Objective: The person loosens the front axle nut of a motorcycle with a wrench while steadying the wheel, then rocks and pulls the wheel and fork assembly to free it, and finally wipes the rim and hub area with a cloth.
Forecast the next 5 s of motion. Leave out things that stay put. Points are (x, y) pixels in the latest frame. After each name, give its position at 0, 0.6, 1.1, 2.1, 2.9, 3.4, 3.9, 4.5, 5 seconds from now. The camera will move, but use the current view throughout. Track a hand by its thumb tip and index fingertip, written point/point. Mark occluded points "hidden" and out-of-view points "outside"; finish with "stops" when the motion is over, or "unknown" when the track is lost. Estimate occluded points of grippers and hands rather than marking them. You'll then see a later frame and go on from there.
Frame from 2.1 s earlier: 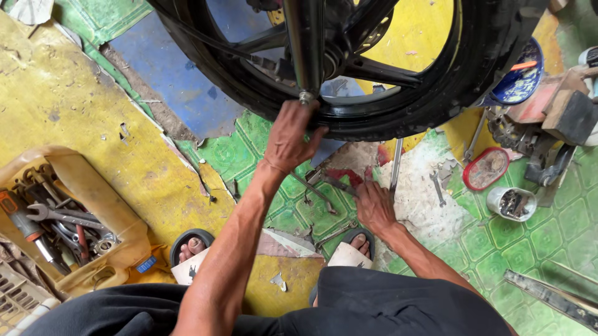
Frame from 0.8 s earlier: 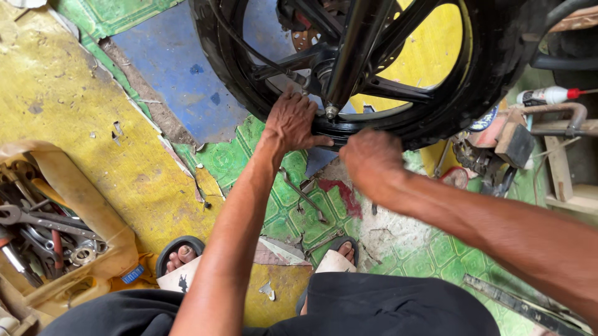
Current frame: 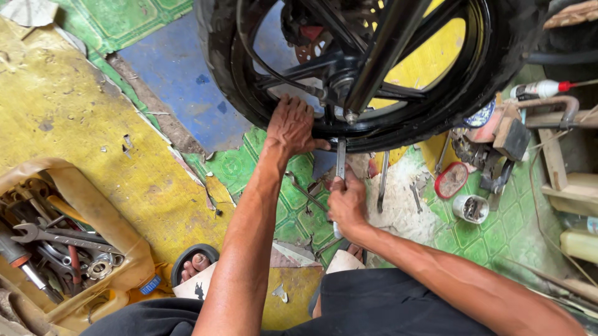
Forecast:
flat metal tire lever: (340, 179) (334, 176) (342, 165) (361, 149) (346, 149) (323, 154) (345, 169) (342, 193) (342, 193)
black motorcycle front wheel with fork: (355, 65) (346, 61) (334, 68) (301, 46) (300, 22) (284, 26) (280, 27) (311, 37) (324, 43)
left hand: (330, 152)/(306, 109) (316, 146)/(299, 105) (309, 149)/(295, 110) (307, 137)/(297, 106) (309, 128)/(303, 99) (303, 127)/(298, 94) (272, 124)/(270, 87) outside (197, 19)/outside
right hand: (334, 180)/(334, 164) (330, 175)/(331, 161) (341, 176)/(344, 159) (364, 159)/(362, 143) (345, 161)/(345, 158) (320, 166)/(321, 163) (339, 178)/(335, 168) (394, 27)/outside (402, 32)/outside

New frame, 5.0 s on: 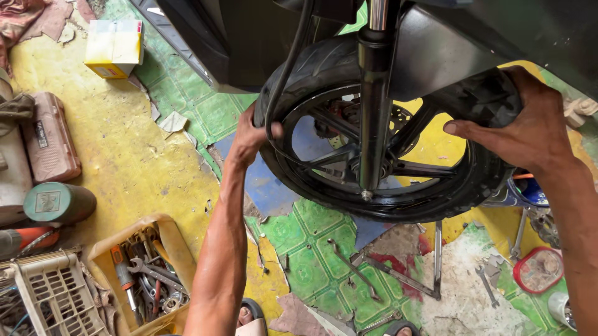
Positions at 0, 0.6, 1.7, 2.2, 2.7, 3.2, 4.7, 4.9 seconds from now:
flat metal tire lever: (400, 277) (400, 277) (400, 277) (400, 277) (400, 277) (400, 277) (390, 202) (382, 202)
black motorcycle front wheel with fork: (378, 140) (381, 131) (429, 134) (430, 132) (402, 135) (365, 131) stops
left hand: (283, 129)/(276, 101) (254, 110)/(269, 99) (320, 153)/(318, 131) (297, 157)/(320, 146) (265, 143)/(285, 131) (266, 72)/(261, 82) (323, 203)/(331, 192) (320, 206)/(330, 195)
right hand: (450, 129)/(490, 92) (466, 140)/(501, 110) (309, 137)/(324, 126) (331, 138)/(340, 127) (476, 199)/(497, 183) (491, 113)/(513, 97) (398, 205)/(398, 202) (392, 203)/(388, 198)

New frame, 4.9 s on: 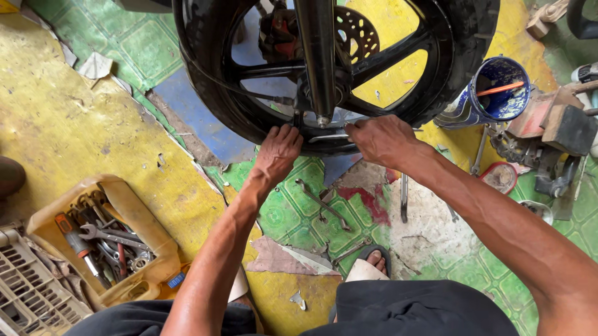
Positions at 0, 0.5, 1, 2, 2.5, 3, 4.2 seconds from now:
flat metal tire lever: (348, 136) (319, 144) (335, 181) (383, 165) (381, 163) (362, 160) (435, 124)
black motorcycle front wheel with fork: (329, 61) (339, 59) (348, 58) (279, 70) (258, 61) (256, 65) (305, 61)
left hand: (287, 151)/(297, 138) (294, 130)/(286, 120) (238, 57)/(218, 35) (264, 146)/(242, 146) (340, 152)/(328, 121) (356, 147)/(337, 127) (371, 154)/(363, 132)
right hand: (359, 138)/(355, 132) (333, 164)/(333, 160) (325, 173)/(327, 178) (381, 173)/(379, 156) (376, 172)/(374, 150) (351, 167)/(357, 153) (453, 139)/(446, 126)

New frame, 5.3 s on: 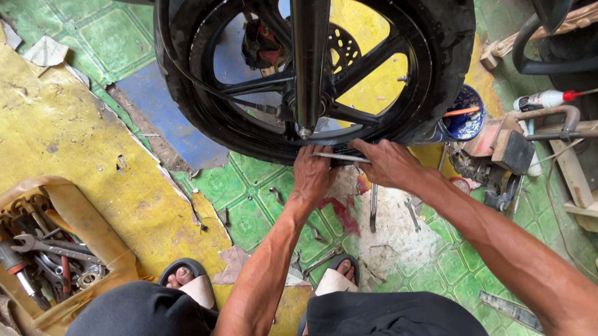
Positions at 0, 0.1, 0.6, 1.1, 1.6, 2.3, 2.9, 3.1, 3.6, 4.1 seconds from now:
flat metal tire lever: (355, 159) (351, 155) (333, 143) (377, 143) (348, 142) (352, 161) (371, 178) (372, 178) (368, 169) (366, 177)
black motorcycle front wheel with fork: (313, 73) (314, 73) (325, 67) (330, 71) (336, 70) (331, 73) (331, 75) (325, 75) (284, 79) (268, 73)
left hand: (336, 169)/(330, 153) (335, 166)/(330, 152) (331, 167)/(329, 149) (334, 167)/(331, 150) (339, 164)/(333, 152) (235, 83)/(201, 62) (245, 104)/(222, 94) (240, 105)/(220, 96) (218, 114)/(207, 110) (227, 123)/(216, 115)
right hand: (357, 164)/(353, 142) (356, 165)/(353, 145) (350, 159)/(355, 141) (393, 149)/(393, 137) (378, 147)/(375, 147) (361, 180)/(365, 177) (374, 187)/(373, 181) (375, 189)/(370, 178) (363, 174)/(362, 172) (341, 179)/(337, 175)

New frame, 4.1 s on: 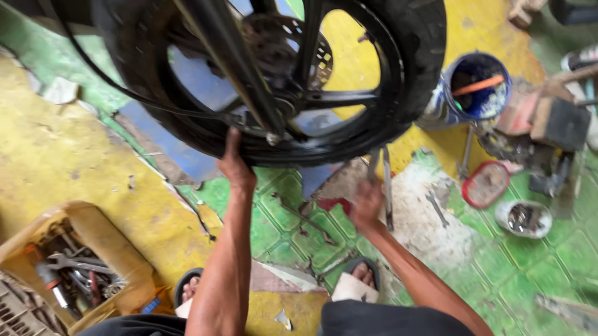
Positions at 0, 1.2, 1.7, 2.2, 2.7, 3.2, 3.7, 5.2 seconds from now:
flat metal tire lever: (372, 173) hidden (339, 215) (339, 215) (339, 215) (339, 215) (339, 215) hidden
black motorcycle front wheel with fork: (271, 75) (306, 79) (308, 71) (307, 69) (309, 67) (313, 64) (316, 69) (299, 71)
left hand: (235, 131)/(226, 124) (284, 163)/(289, 149) (293, 163)/(297, 150) (291, 162)/(294, 145) (295, 164)/(302, 152) (300, 163)/(304, 144) (304, 164)/(307, 151) (306, 162)/(289, 152)
right hand: (359, 174)/(355, 170) (330, 170)/(320, 156) (330, 160)/(324, 151) (324, 161)/(310, 149) (326, 159)/(316, 150) (328, 151)/(325, 148) (333, 159)/(324, 149) (424, 188)/(429, 183)

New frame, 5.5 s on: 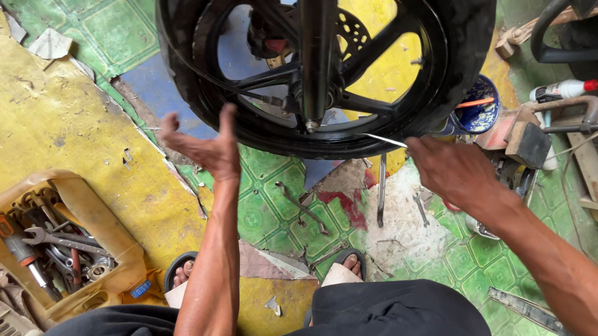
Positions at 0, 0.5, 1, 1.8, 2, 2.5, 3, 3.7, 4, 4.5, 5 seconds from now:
flat metal tire lever: (400, 145) (370, 139) (375, 141) (382, 143) (385, 133) (377, 135) (373, 156) (348, 172) (340, 188) (363, 197) (370, 193)
black motorcycle front wheel with fork: (320, 65) (340, 71) (352, 66) (361, 76) (366, 72) (362, 73) (368, 68) (345, 68) (350, 73) (339, 82) (334, 79)
left hand: (234, 107)/(188, 110) (230, 91)/(207, 69) (228, 81)/(218, 64) (234, 95)/(224, 83) (270, 119)/(233, 122) (353, 164)/(357, 148) (352, 165)/(355, 153) (238, 53)/(191, 9) (239, 61)/(206, 17) (189, 99)/(211, 79) (189, 98)/(212, 80)
right hand: (418, 156)/(419, 147) (390, 147)/(391, 145) (379, 139)/(378, 142) (419, 156)/(418, 148) (434, 141)/(430, 135) (412, 138)/(422, 137) (398, 179)/(401, 154) (362, 171)/(359, 171) (348, 181)/(346, 188) (362, 192)/(360, 189) (368, 195)/(364, 191)

